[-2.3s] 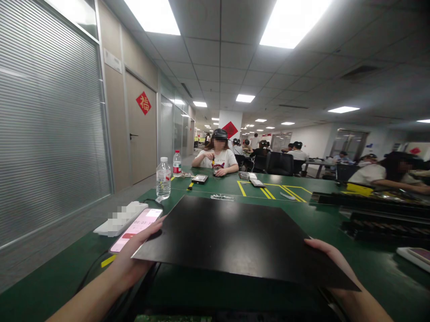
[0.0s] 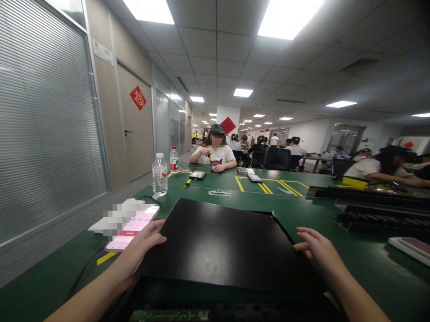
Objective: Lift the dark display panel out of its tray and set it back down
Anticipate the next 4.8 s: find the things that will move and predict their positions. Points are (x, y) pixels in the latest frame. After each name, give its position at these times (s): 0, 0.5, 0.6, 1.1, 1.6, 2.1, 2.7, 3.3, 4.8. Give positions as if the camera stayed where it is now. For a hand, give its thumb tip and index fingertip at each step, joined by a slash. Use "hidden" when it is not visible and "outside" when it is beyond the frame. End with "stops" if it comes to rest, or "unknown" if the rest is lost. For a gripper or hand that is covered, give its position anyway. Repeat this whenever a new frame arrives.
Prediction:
dark display panel: (226, 241) (225, 242) (225, 242) (223, 242) (222, 243) (221, 244) (221, 244) (222, 246) (222, 251)
left hand: (169, 236)/(170, 220) (168, 236)/(169, 223) (167, 236)/(169, 223) (168, 231)/(168, 225) (166, 232)/(168, 225) (166, 233)/(167, 224) (165, 233)/(168, 223) (164, 239)/(165, 228) (160, 255)/(164, 244)
right hand: (299, 232)/(296, 229) (296, 235)/(294, 234) (296, 235)/(294, 234) (294, 237)/(293, 236) (292, 239)/(290, 238) (292, 240)/(290, 238) stops

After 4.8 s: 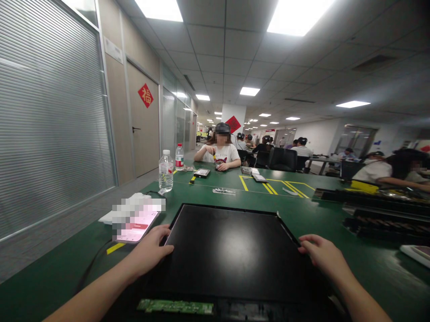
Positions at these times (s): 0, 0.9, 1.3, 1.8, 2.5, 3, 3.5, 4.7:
left hand: (172, 246)/(175, 236) (175, 262)/(185, 236) (162, 289)/(185, 248) (161, 291)/(188, 254) (160, 289)/(189, 257) (171, 239)/(176, 224) (160, 239)/(177, 221) (177, 229)/(181, 216)
right hand: (303, 241)/(300, 241) (304, 242)/(300, 242) (303, 241)/(299, 240) (306, 241)/(301, 241) (313, 240)/(307, 240) (319, 241)/(314, 241) (320, 250)/(309, 241) (317, 249)/(307, 242)

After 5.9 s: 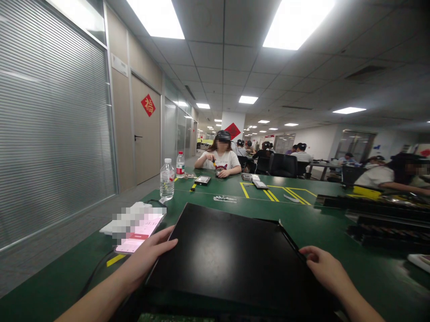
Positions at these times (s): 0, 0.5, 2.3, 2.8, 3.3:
dark display panel: (230, 251) (231, 249) hidden hidden (328, 233)
left hand: (178, 238)/(184, 224) (178, 235)/(182, 217) (178, 262)/(185, 245) (182, 264)/(190, 249) (185, 266)/(193, 252)

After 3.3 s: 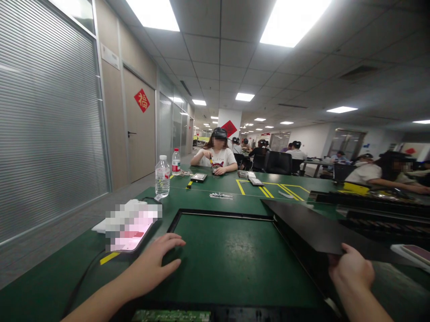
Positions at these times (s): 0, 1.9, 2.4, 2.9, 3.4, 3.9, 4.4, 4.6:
dark display panel: (319, 225) (291, 215) (266, 222) (235, 232) (230, 234) (230, 239) stops
left hand: (179, 260)/(187, 246) (179, 236)/(182, 224) (174, 229)/(176, 220) (168, 223)/(172, 210) (170, 226)/(170, 214) (177, 232)/(171, 221) (183, 237)/(175, 225) (183, 237)/(175, 226)
right hand: (333, 245)/(349, 245) (324, 233)/(326, 231) unknown

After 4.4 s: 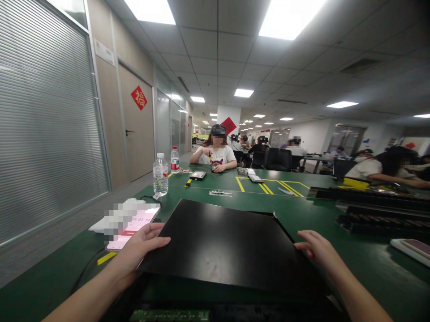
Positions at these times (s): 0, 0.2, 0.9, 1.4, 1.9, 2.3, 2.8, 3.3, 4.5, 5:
dark display panel: (227, 241) (227, 242) (228, 247) (227, 246) (227, 247) (228, 247) (228, 246) (228, 249) (226, 254) (227, 253)
left hand: (173, 238)/(166, 226) (174, 239)/(166, 226) (175, 240)/(167, 233) (173, 240)/(167, 233) (174, 240)/(168, 229) (177, 241)/(175, 227) (175, 242)/(174, 229) (169, 238)/(170, 231) (162, 279)/(178, 247) (147, 305)/(179, 258)
right hand: (299, 232)/(297, 234) (296, 233)/(296, 236) (293, 236)/(292, 240) (292, 237)/(291, 241) (294, 240)/(292, 244) (295, 240)/(292, 244) stops

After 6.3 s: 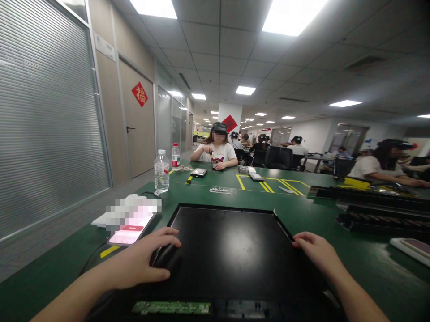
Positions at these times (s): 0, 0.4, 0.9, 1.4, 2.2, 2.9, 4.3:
dark display panel: (228, 247) (228, 247) (226, 248) (226, 247) (230, 240) (230, 242) (230, 236)
left hand: (163, 274)/(179, 246) (161, 244)/(169, 237) (154, 247)/(170, 240) (153, 247)/(168, 236) (164, 232)/(172, 218) (177, 234)/(172, 220) (173, 222)/(176, 204)
right hand: (299, 239)/(294, 240) (298, 239)/(294, 240) (298, 240)/(293, 241) (297, 241)/(293, 241) (303, 239)/(298, 239) (303, 239)/(298, 240) (306, 235)/(302, 233)

